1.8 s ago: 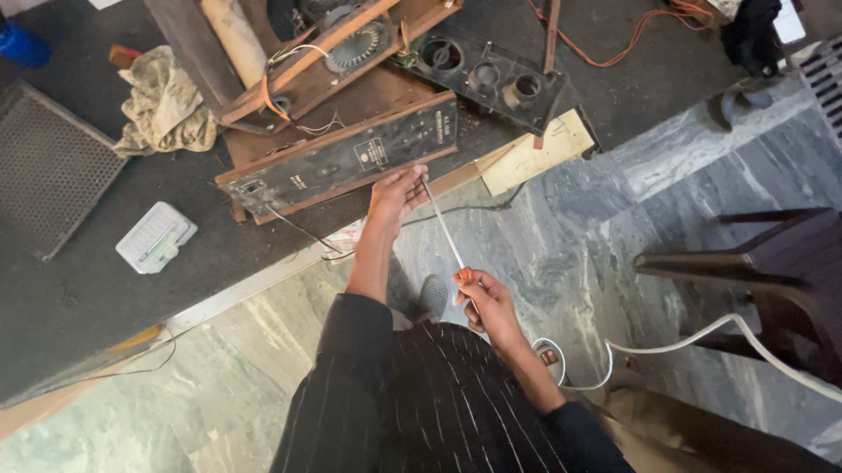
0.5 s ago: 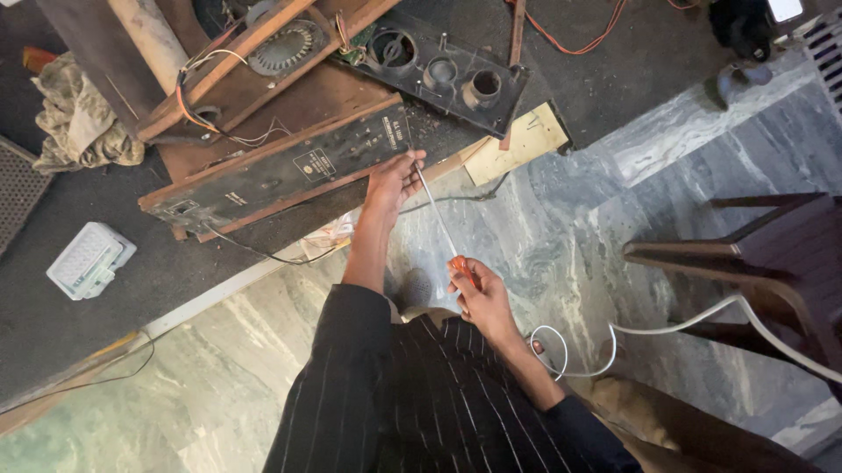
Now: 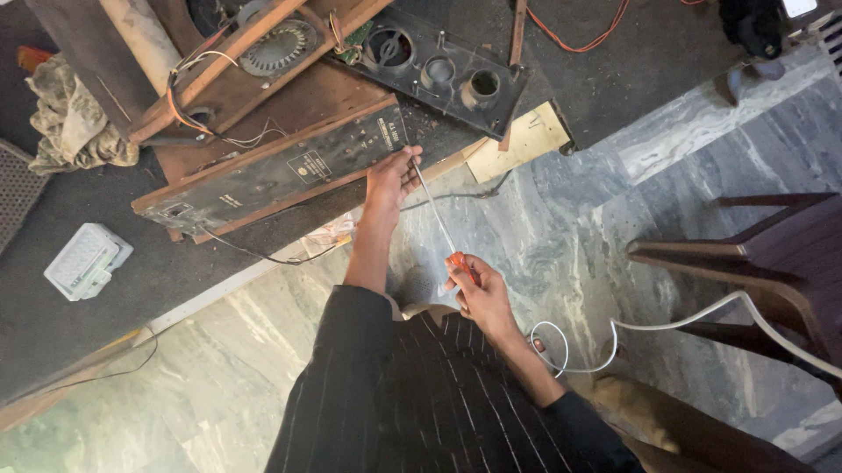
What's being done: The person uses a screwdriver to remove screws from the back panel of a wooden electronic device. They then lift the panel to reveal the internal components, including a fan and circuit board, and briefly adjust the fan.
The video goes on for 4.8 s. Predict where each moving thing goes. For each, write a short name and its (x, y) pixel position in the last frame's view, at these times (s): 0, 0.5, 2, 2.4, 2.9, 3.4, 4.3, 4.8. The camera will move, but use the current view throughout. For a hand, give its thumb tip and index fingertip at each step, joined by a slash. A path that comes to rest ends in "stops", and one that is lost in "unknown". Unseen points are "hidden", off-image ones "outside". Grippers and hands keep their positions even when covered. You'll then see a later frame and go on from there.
red-handled screwdriver: (453, 254) (451, 248) (447, 244) (446, 245) (443, 247) (442, 257) (449, 262) (439, 266)
left hand: (408, 149)/(419, 149) (406, 145)/(414, 149) (409, 155)/(411, 152) (409, 153)/(412, 152) (406, 154)/(411, 153) (407, 150)/(413, 155) (408, 155)/(411, 158) (388, 154)/(392, 158)
right hand: (450, 265)/(447, 266) (452, 261)/(450, 254) (454, 249)/(446, 258) (455, 248)/(442, 260) (449, 251)/(440, 263) (448, 265)/(442, 271) (452, 272)/(448, 278) (443, 275)/(438, 281)

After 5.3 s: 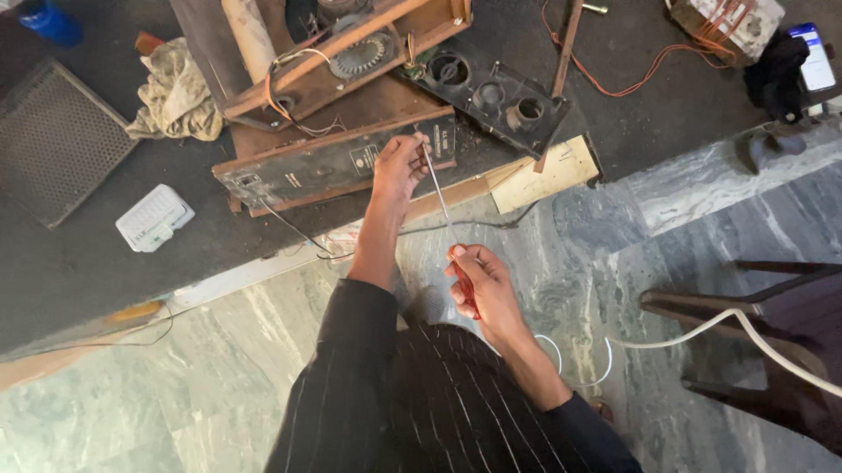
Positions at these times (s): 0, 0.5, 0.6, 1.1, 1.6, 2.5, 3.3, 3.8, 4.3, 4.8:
red-handled screwdriver: (454, 242) (448, 230) (448, 227) stops
left hand: (417, 137)/(419, 143) (419, 129)/(423, 135) (418, 126)/(422, 132) (418, 120)/(422, 129) (419, 119)/(417, 130) (420, 120)/(407, 105) (415, 118)/(406, 105) (414, 117)/(407, 107) (413, 118)/(406, 108) (403, 118)/(411, 98)
right hand: (461, 251)/(455, 263) (456, 238)/(450, 251) (454, 236)/(447, 248) (448, 226)/(442, 241) (448, 229)/(445, 240) (454, 226)/(438, 234) (442, 234)/(451, 236) (440, 237)/(451, 235) (457, 225)/(442, 239) (463, 224)/(451, 227)

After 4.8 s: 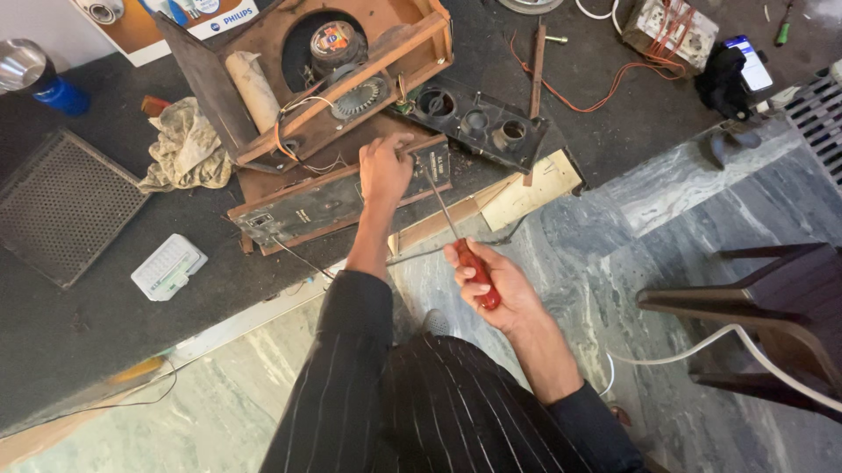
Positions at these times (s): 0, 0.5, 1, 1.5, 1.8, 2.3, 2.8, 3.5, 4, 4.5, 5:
left hand: (404, 155)/(410, 137) (413, 167)/(416, 156) (413, 166)/(416, 155) (412, 166)/(416, 155) (413, 167)/(417, 155) (413, 167)/(418, 155) (411, 166)/(415, 156) (408, 164)/(414, 153) (409, 163)/(407, 143) stops
right hand: (473, 242)/(463, 247) (476, 239)/(467, 246) (460, 253)/(473, 247) (473, 243)/(464, 247) (466, 249)/(466, 253) (462, 255)/(473, 257) (455, 259)/(462, 257) (460, 253)/(470, 258) (473, 242)/(458, 252) (464, 243)/(469, 246) (474, 234)/(459, 238)

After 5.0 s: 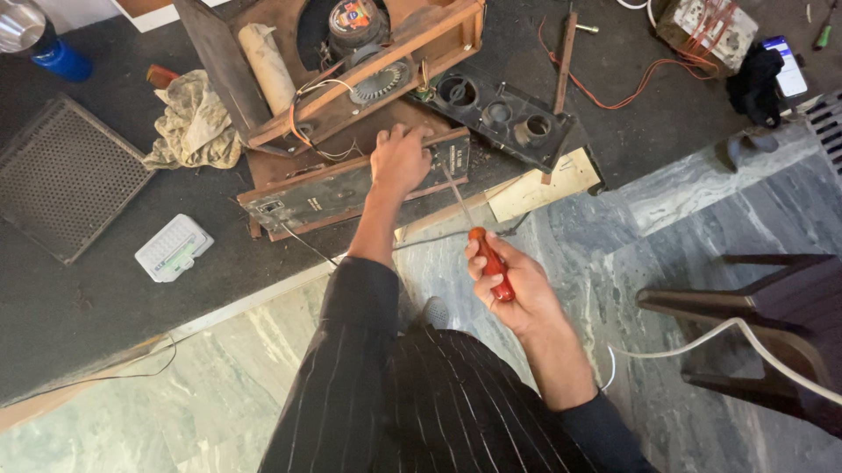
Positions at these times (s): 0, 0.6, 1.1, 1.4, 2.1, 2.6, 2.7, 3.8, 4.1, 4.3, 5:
red-handled screwdriver: (474, 230) (471, 236) (472, 237) (473, 236) (472, 233) (474, 233) (476, 233) (475, 228) (470, 229) (473, 233) (468, 252)
left hand: (423, 155)/(428, 131) (427, 159)/(433, 134) (427, 158)/(435, 132) (426, 156)/(434, 131) (426, 155)/(433, 131) (426, 156)/(434, 131) (427, 156)/(434, 131) (420, 153)/(428, 129) (419, 152)/(421, 133) (420, 153)/(421, 133) (398, 160)/(405, 143)
right hand: (493, 236)/(477, 238) (472, 255)/(472, 245) (478, 250)/(478, 253) (471, 256)/(479, 249) (473, 250)/(482, 249) (471, 251)/(483, 248) (475, 249)/(485, 248) (482, 246)/(489, 243) (474, 244)/(476, 248) (481, 237)/(474, 246) (476, 267)/(475, 270)

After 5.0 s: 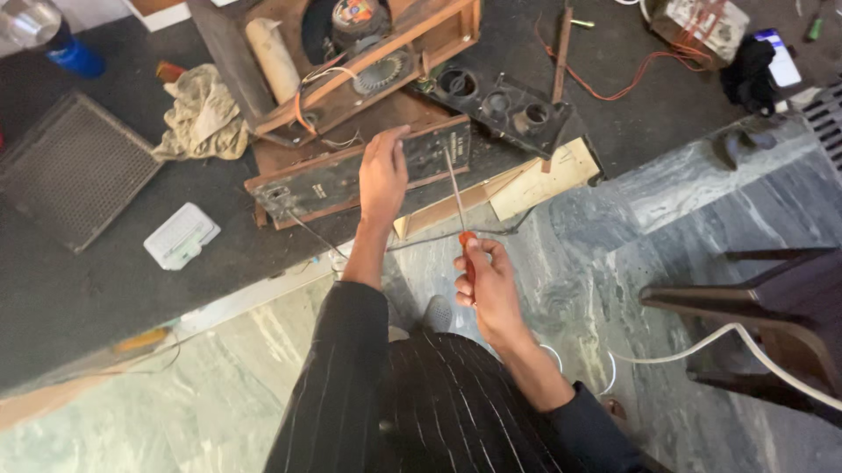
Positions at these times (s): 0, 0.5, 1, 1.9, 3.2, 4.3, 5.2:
red-handled screwdriver: (466, 233) (435, 265) (456, 255) (438, 247) (368, 271) (326, 278) (317, 276)
left hand: (398, 145)/(404, 129) (385, 179)/(390, 170) (391, 191)/(391, 145) (397, 191)/(390, 151) (318, 212)/(305, 198) (285, 223)/(279, 215) (262, 208)/(268, 205)
right hand: (474, 246)/(473, 250) (444, 277)/(441, 276) (460, 265)/(458, 267) (437, 260)/(439, 257) (370, 288)/(373, 279) (324, 288)/(331, 284) (320, 292)/(321, 284)

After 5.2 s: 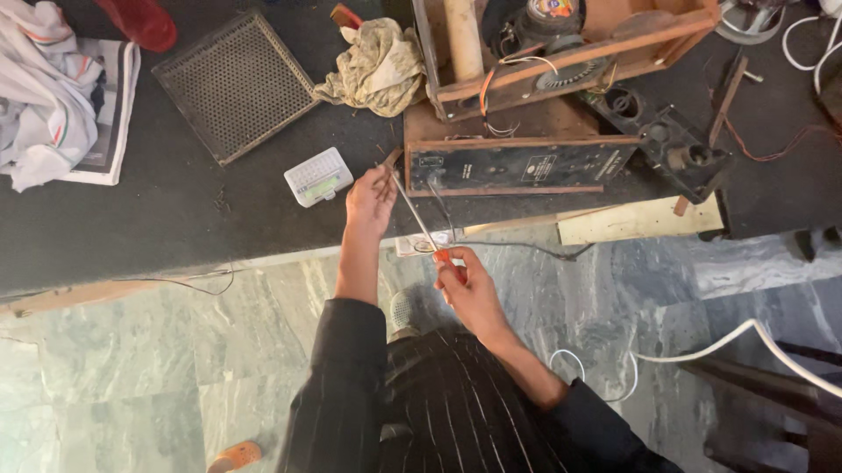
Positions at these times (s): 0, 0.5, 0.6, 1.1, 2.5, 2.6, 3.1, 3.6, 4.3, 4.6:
red-handled screwdriver: (438, 250) (475, 262) (491, 266) (557, 277) (577, 257) stops
left hand: (378, 169)/(382, 168) (408, 162)/(413, 159) (427, 163)/(432, 162) (517, 163)/(519, 164) (534, 153)/(532, 164) (539, 150)/(533, 164) (523, 153)/(537, 135) stops
right hand: (439, 266)/(437, 259) (478, 281)/(476, 269) (495, 284)/(493, 273) (557, 293)/(556, 284) (576, 275)/(575, 269) (577, 276)/(576, 268) (580, 271)/(568, 269) (589, 267)/(567, 267) (588, 265)/(568, 266) (580, 264)/(571, 266)

